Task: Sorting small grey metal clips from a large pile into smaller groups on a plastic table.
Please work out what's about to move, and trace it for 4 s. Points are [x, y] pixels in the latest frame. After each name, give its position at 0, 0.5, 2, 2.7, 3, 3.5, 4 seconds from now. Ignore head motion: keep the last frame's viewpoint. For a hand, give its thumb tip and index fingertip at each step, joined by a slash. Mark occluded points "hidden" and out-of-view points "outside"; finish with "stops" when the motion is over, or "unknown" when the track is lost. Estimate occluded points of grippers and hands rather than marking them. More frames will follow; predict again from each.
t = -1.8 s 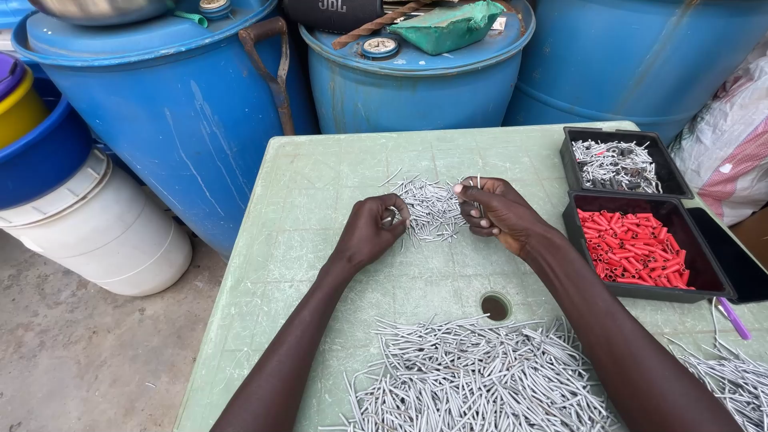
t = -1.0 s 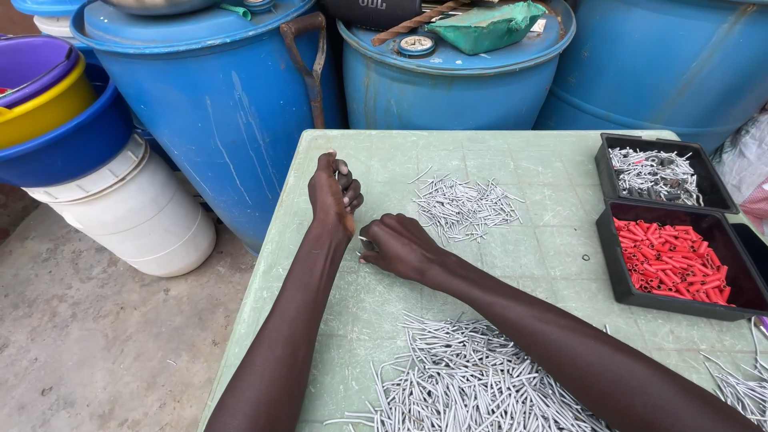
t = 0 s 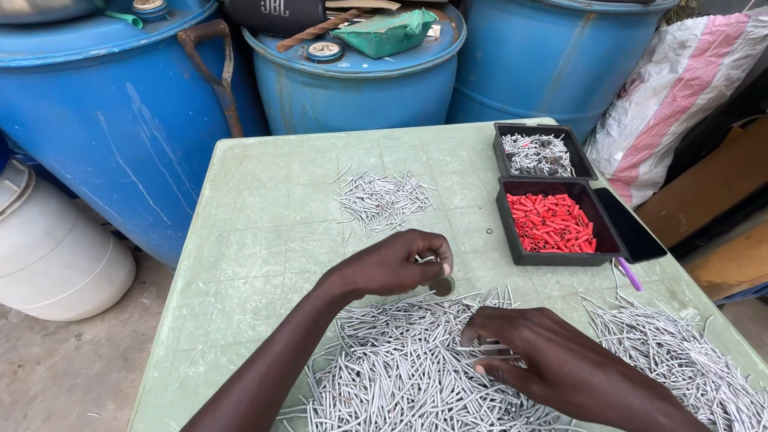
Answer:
left hand: [448, 270]/[449, 277] [448, 314]/[481, 289] [422, 334]/[447, 333] [429, 330]/[457, 321] [438, 326]/[452, 322] [431, 304]/[443, 285] [348, 194]/[351, 187]
right hand: [477, 369]/[464, 343] [510, 295]/[489, 290] [470, 346]/[464, 350] [480, 343]/[447, 330] [480, 338]/[448, 333] [484, 336]/[457, 320] [461, 239]/[449, 222]

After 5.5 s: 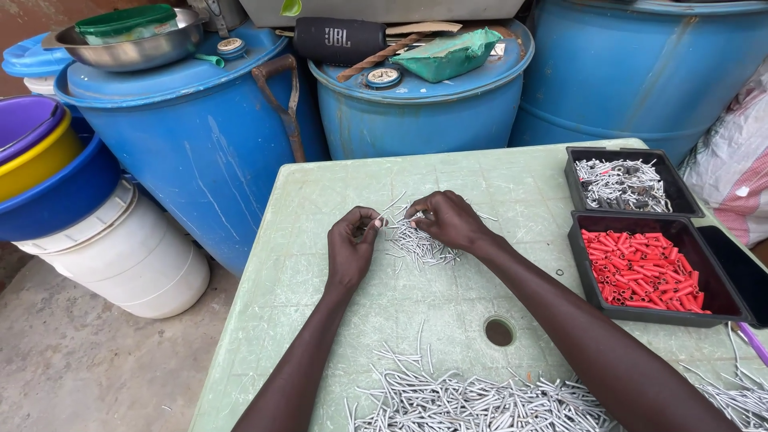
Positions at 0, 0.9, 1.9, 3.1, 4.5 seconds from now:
bundle of grey metal clips: hidden [368, 222] [340, 236] [343, 236] [347, 237]
left hand: [378, 222]/[383, 219] [343, 211]/[372, 203] [324, 207]/[341, 236] [333, 214]/[352, 231] [333, 211]/[357, 230]
right hand: [416, 224]/[406, 225] [370, 223]/[365, 220] [401, 198]/[399, 196] [433, 169]/[431, 176] [429, 182]/[430, 190]

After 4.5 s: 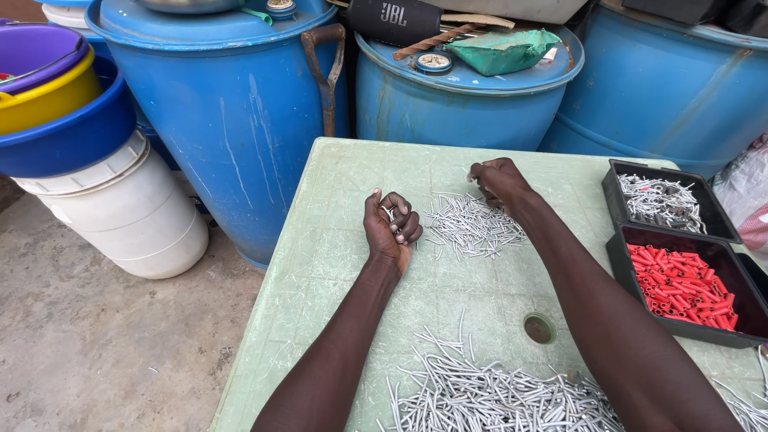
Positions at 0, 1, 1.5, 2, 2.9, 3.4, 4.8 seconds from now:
left hand: [380, 189]/[403, 211] [365, 192]/[396, 184] [365, 194]/[393, 197] [379, 188]/[393, 196] [350, 192]/[387, 194] [358, 192]/[392, 175] [386, 190]/[396, 209]
right hand: [472, 174]/[474, 182] [390, 187]/[400, 190] [422, 177]/[416, 180] [431, 201]/[427, 190] [413, 239]/[424, 238] [384, 198]/[394, 199] [451, 309]/[452, 309]

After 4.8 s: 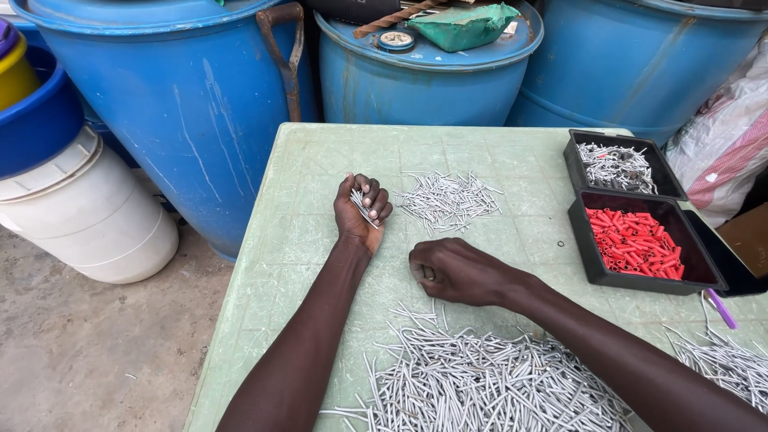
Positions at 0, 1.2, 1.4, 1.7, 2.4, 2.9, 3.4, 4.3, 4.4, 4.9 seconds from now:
left hand: [353, 173]/[365, 191] [356, 171]/[367, 191] [356, 172]/[367, 192] [355, 172]/[367, 191] [341, 180]/[364, 164] [345, 174]/[371, 159] [348, 173]/[376, 162] [351, 173]/[380, 164] stops
right hand: [425, 284]/[425, 284] [465, 226]/[456, 225] [461, 224]/[458, 225] [464, 212]/[468, 214] [360, 168]/[362, 178] [422, 233]/[421, 235] [472, 181]/[478, 178] [488, 183]/[486, 189] stops

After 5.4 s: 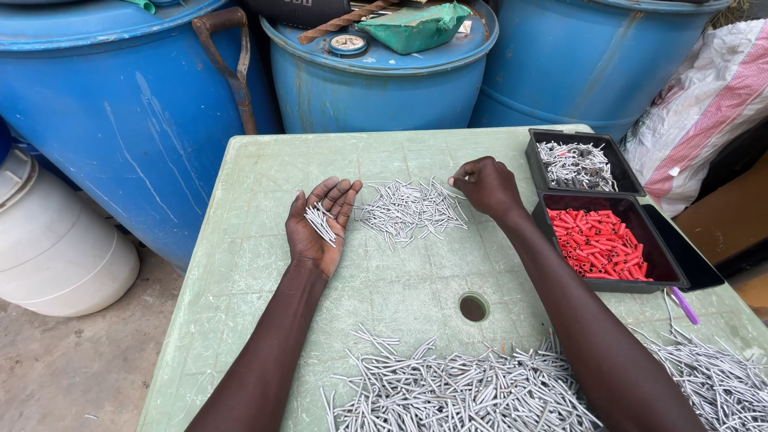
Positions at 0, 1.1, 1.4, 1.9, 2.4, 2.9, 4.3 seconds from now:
few grey metal clips: hidden [461, 210] [457, 213] [471, 177] [468, 172] [457, 185] [320, 195]
right hand: [454, 181]/[452, 185] [454, 204]/[457, 211] [453, 205]/[454, 211] [457, 180]/[457, 184] [450, 172]/[451, 181] [450, 194]/[450, 196] [323, 200]/[326, 204]

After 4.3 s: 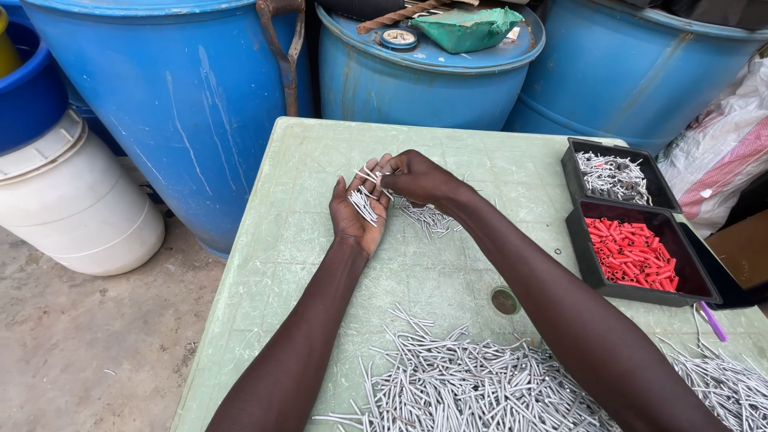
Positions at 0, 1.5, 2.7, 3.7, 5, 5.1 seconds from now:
few grey metal clips: hidden hidden hidden hidden [523, 196] [507, 202]
left hand: [342, 175]/[376, 159] [351, 167]/[367, 189] [355, 166]/[371, 189] stops
right hand: [374, 182]/[376, 187] [500, 223]/[504, 227] [502, 222]/[509, 226] [495, 198]/[494, 203] [529, 174]/[505, 194] [496, 183]/[493, 198]

